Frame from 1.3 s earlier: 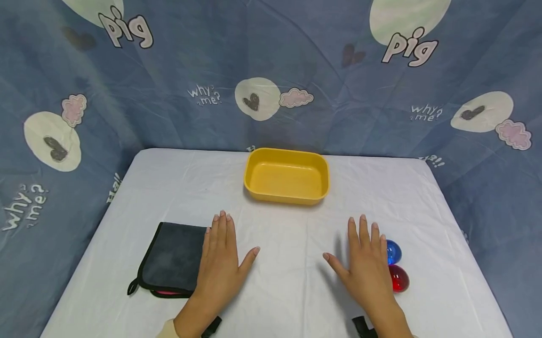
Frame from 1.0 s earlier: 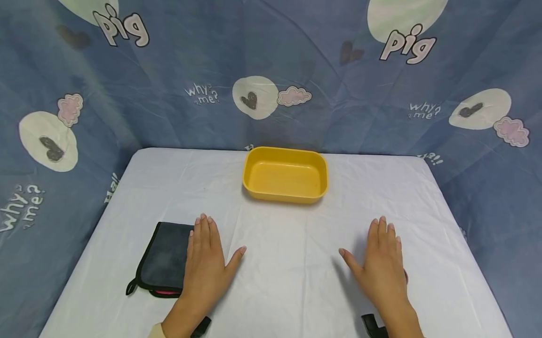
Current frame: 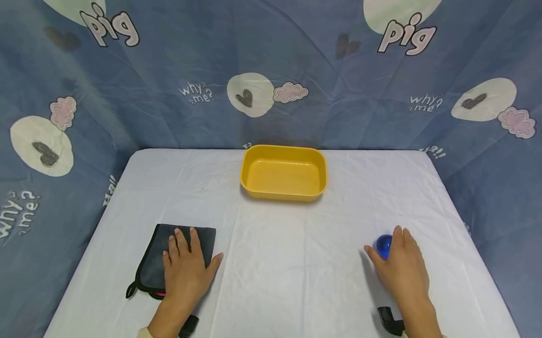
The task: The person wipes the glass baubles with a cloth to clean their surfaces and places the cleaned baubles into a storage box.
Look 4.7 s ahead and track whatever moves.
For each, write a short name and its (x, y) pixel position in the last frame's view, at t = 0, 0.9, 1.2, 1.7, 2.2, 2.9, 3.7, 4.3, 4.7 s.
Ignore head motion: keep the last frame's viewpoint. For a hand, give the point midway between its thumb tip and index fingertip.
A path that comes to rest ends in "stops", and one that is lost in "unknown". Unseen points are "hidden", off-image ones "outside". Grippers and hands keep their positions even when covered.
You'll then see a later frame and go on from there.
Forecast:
dark gray folded cloth: (174, 261) (173, 259) (190, 254) (229, 250) (259, 257) (255, 261) (264, 268) stops
blue glass ball: (386, 247) (387, 246) (378, 241) (341, 236) (280, 249) (256, 257) (264, 262) stops
left hand: (198, 240) (185, 239) (183, 231) (202, 226) (232, 230) (233, 230) (246, 238) (236, 235) (239, 241)
right hand: (373, 237) (378, 243) (368, 237) (329, 229) (268, 244) (245, 256) (257, 256) (251, 258) (257, 260)

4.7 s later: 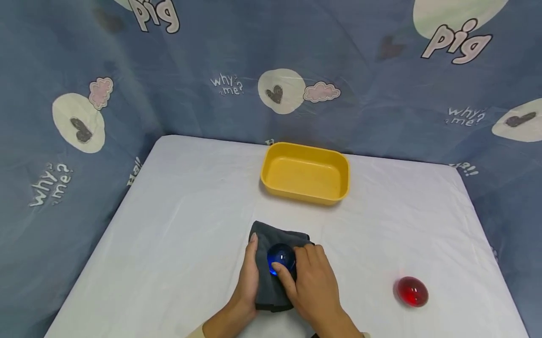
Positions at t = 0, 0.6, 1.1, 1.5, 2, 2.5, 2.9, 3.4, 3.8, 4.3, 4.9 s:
left hand: (258, 238) (258, 232) (263, 237) (262, 237) (259, 234) (261, 234) (258, 228) (256, 232) (255, 226) (259, 229) (254, 227)
right hand: (275, 258) (270, 258) (276, 256) (277, 254) (270, 257) (274, 256) (270, 254) (273, 256) (268, 251) (269, 250) (273, 246)

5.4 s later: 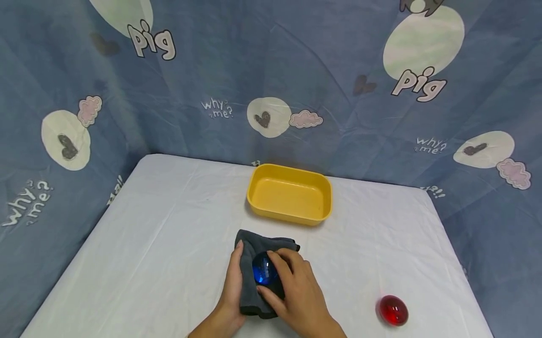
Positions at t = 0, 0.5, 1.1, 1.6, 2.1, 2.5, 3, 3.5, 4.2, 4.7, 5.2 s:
right hand: (254, 268) (257, 266) (257, 262) (258, 266) (260, 264) (256, 263) (259, 264) (261, 262) (257, 265) (260, 262) (259, 258)

